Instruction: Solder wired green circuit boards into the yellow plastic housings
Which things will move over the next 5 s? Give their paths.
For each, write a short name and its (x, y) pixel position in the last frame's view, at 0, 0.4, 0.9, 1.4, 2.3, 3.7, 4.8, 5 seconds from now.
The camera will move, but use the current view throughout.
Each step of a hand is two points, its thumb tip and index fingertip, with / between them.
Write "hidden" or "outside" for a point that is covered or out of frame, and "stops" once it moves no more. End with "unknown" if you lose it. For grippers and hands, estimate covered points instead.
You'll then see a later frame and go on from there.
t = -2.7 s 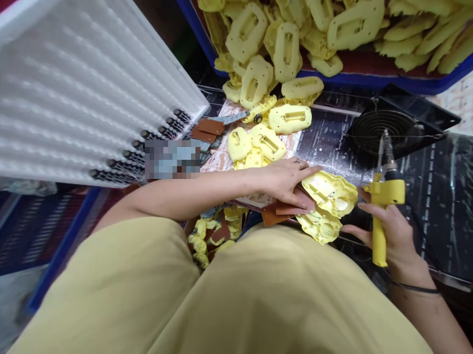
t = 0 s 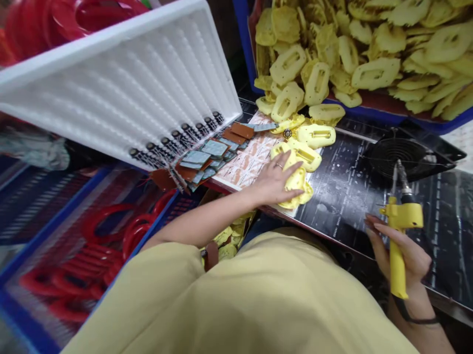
yellow soldering iron: (400, 224) (350, 198) (390, 216) (420, 226) (410, 238) (411, 240) (385, 224) (372, 222)
yellow plastic housing: (297, 192) (323, 193) (355, 208) (377, 209) (372, 225) (376, 227) (344, 221) (340, 219)
yellow plastic housing: hidden hidden (319, 193) (333, 197) (322, 205) (331, 188) stops
yellow plastic housing: hidden hidden hidden (308, 173) (313, 173) (316, 165) stops
yellow plastic housing: (303, 154) (303, 154) (303, 154) (303, 154) (303, 154) (316, 152) (317, 143) (317, 143)
left hand: (303, 190)/(300, 160) (304, 179)/(317, 167) (301, 197)/(312, 179) (300, 169)/(302, 162) (309, 197)/(320, 182) (286, 152)/(293, 158) (284, 123)/(287, 120) (283, 118)/(286, 118)
right hand: (363, 228)/(369, 224) (314, 218)/(331, 202) (354, 228)/(361, 218) (383, 229)/(386, 217) (379, 240)/(380, 236) (387, 243)/(377, 240) (354, 238)/(360, 227) (345, 231)/(348, 224)

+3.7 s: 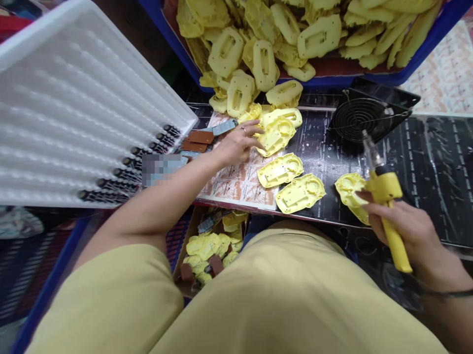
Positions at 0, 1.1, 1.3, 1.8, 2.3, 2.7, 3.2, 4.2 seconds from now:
yellow soldering iron: (387, 200) (361, 191) (349, 192) (360, 187) (353, 189) (400, 222) (378, 251) hidden
yellow plastic housing: (355, 196) (324, 199) (319, 198) (322, 197) (309, 202) stops
yellow plastic housing: (275, 138) (276, 128) stops
wired green circuit board: (223, 127) hidden hidden (203, 138) hidden hidden hidden hidden
left hand: (252, 146)/(262, 150) (240, 116)/(243, 112) (240, 111)/(243, 110) (231, 98)/(224, 102) (287, 188)/(291, 192) (293, 197)/(297, 199) stops
right hand: (367, 209)/(356, 209) (338, 213)/(339, 201) (328, 208)/(328, 202) (336, 213)/(339, 195) (323, 211)/(331, 199) (386, 240)/(398, 211) (369, 257)/(376, 254) unknown

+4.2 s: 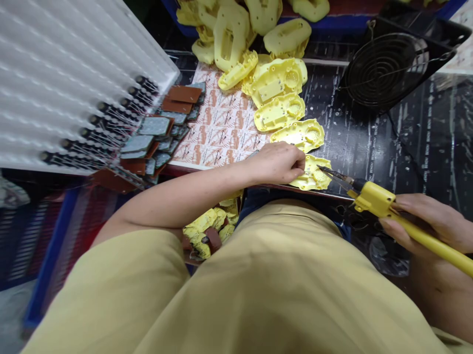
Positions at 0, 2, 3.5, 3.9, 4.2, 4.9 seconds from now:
yellow soldering iron: hidden (363, 146) (331, 108) (312, 98) (311, 89) (348, 106)
wired green circuit board: hidden hidden (231, 99) (269, 121) (271, 112) (297, 114)
wired green circuit board: hidden hidden hidden (254, 157) (219, 140) (219, 140)
left hand: (293, 171)/(296, 175) (310, 169)/(305, 172) (224, 73)/(219, 92) (230, 131)/(230, 130) (199, 112)/(212, 93) (268, 83)/(277, 91)

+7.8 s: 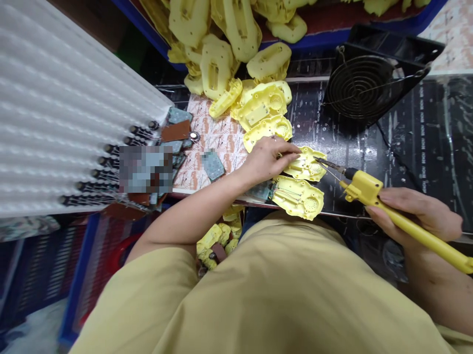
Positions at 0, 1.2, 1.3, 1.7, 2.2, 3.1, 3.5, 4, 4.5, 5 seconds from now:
yellow soldering iron: (375, 199) (364, 206) (364, 206) (358, 204) (373, 195) (329, 154) (337, 137) (301, 112) (307, 106) (315, 113)
yellow plastic housing: (305, 163) (305, 163) (305, 163) (305, 163) (305, 163) (304, 167) (295, 172) stops
yellow plastic housing: (268, 132) (268, 132) (268, 132) (268, 132) (268, 132) (268, 132) (268, 132) (271, 142) (281, 139) (289, 140)
wired green circuit board: hidden hidden hidden hidden hidden (270, 173) (259, 176) stops
wired green circuit board: (213, 164) (213, 164) (213, 164) (213, 164) (213, 164) (213, 164) (213, 164) (220, 165) (230, 167) (236, 167)
left hand: (296, 157)/(299, 158) (295, 163)/(295, 166) (295, 163)/(295, 165) (295, 162)/(295, 165) (293, 163)/(296, 166) (282, 154)/(283, 138) (212, 136)/(219, 139) (207, 145)/(213, 145) (222, 147)/(230, 144) (233, 145)/(237, 143)
right hand: (363, 206)/(371, 204) (359, 213)/(362, 215) (356, 212)/(361, 214) (350, 210)/(358, 214) (362, 200)/(381, 179) (318, 172)/(309, 165) (325, 160)/(314, 151) (285, 141)/(288, 128) (287, 137)/(293, 124) (299, 140)/(302, 129)

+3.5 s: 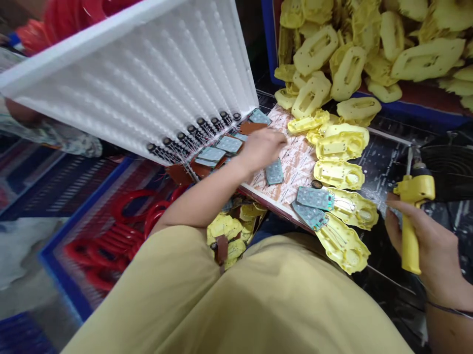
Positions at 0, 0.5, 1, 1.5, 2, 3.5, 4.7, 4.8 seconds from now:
yellow soldering iron: (412, 200) (384, 164) (389, 161) (392, 169) (386, 169) (427, 219) (429, 232) (425, 230)
yellow plastic housing: (338, 174) (339, 174) (346, 175) (352, 179) (348, 178) (353, 181) stops
wired green circuit board: (274, 172) (275, 171) (285, 178) (289, 179) (303, 173) hidden (315, 181) (314, 181)
left hand: (288, 147)/(288, 151) (274, 151)/(276, 152) (287, 158)/(292, 158) (296, 160)/(299, 160) (321, 155)/(325, 156) (344, 172)/(340, 177) (338, 167)/(343, 171) (339, 169)/(344, 172)
right hand: (386, 213)/(382, 202) (354, 180)/(360, 170) (356, 177)/(363, 168) (364, 184)/(368, 175) (358, 182)/(363, 172) (409, 221)/(419, 223) (415, 231)/(437, 222) (415, 232)/(442, 217)

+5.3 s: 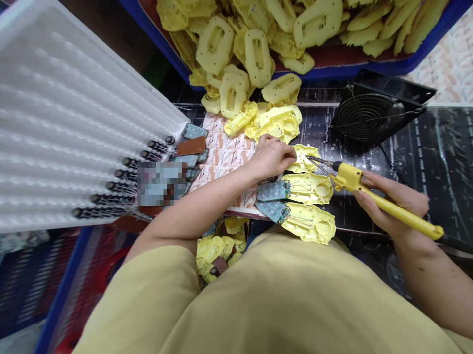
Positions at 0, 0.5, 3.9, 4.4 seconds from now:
yellow plastic housing: (276, 124) (276, 124) (276, 124) (305, 194)
left hand: (292, 161)/(294, 161) (290, 163)/(292, 166) (253, 186)/(263, 171) (308, 179)/(304, 151)
right hand: (351, 191)/(363, 171) (344, 191)/(350, 198) unknown

